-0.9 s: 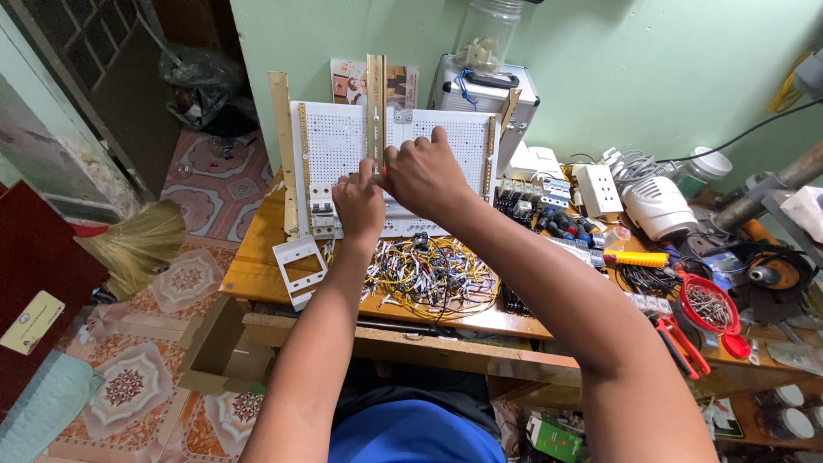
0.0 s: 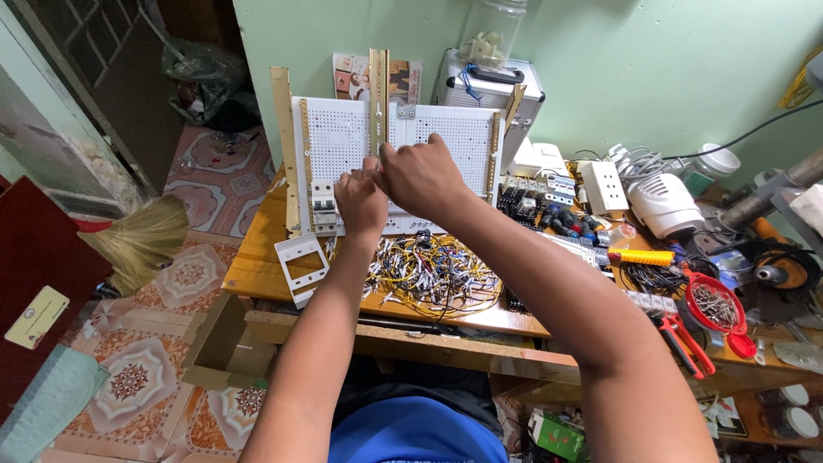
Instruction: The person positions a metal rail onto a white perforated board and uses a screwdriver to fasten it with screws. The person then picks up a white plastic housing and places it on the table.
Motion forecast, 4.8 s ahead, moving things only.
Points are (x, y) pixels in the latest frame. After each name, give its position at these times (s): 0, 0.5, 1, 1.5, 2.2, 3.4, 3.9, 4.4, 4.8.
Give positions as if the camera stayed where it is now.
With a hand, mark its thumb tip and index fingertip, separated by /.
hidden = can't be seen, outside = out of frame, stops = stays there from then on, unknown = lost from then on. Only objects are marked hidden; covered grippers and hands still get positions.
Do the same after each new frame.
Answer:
orange and blue screwdriver: hidden hidden hidden hidden (428, 174) (660, 324) (636, 238) (598, 217) (593, 223)
left hand: (380, 173)/(378, 175) (376, 173)/(377, 175) (376, 175)/(376, 171) (378, 176)/(377, 171) (379, 173)/(366, 162) (430, 215)/(406, 182) (415, 317)/(398, 281) (374, 333)/(377, 297) (370, 328)/(370, 299)
right hand: (378, 172)/(393, 166) (393, 172)/(405, 171) (384, 171)/(403, 166) (380, 176)/(396, 167) (429, 180)/(445, 166) (693, 340)/(693, 336) (639, 248)/(645, 235) (602, 231)/(604, 210) (600, 240)/(609, 218)

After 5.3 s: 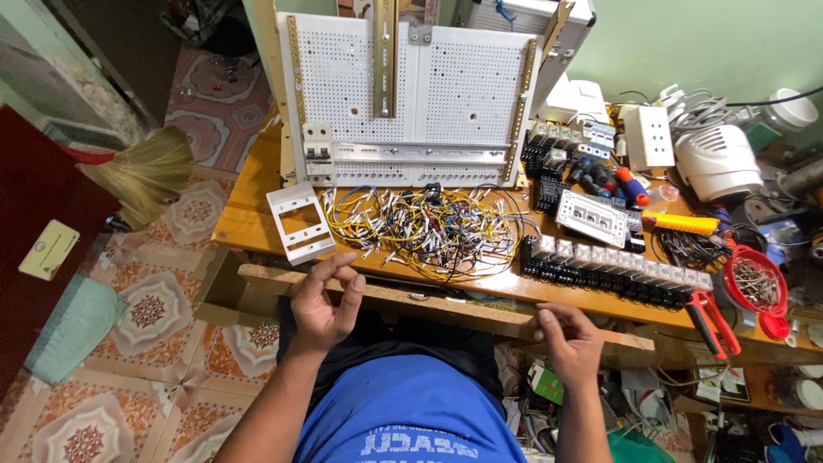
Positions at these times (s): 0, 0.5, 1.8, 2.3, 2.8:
white plastic housing: (301, 223) (302, 223) (482, 273) (521, 305) (520, 240)
left hand: (357, 278)/(351, 257) (327, 260)/(286, 186) (490, 347)/(486, 210) (510, 346)/(536, 249) (490, 281)/(543, 183)
right hand: (545, 317)/(541, 311) (525, 303)/(527, 297) (530, 324)/(519, 313) (537, 336)/(536, 287) (537, 305)/(551, 265)

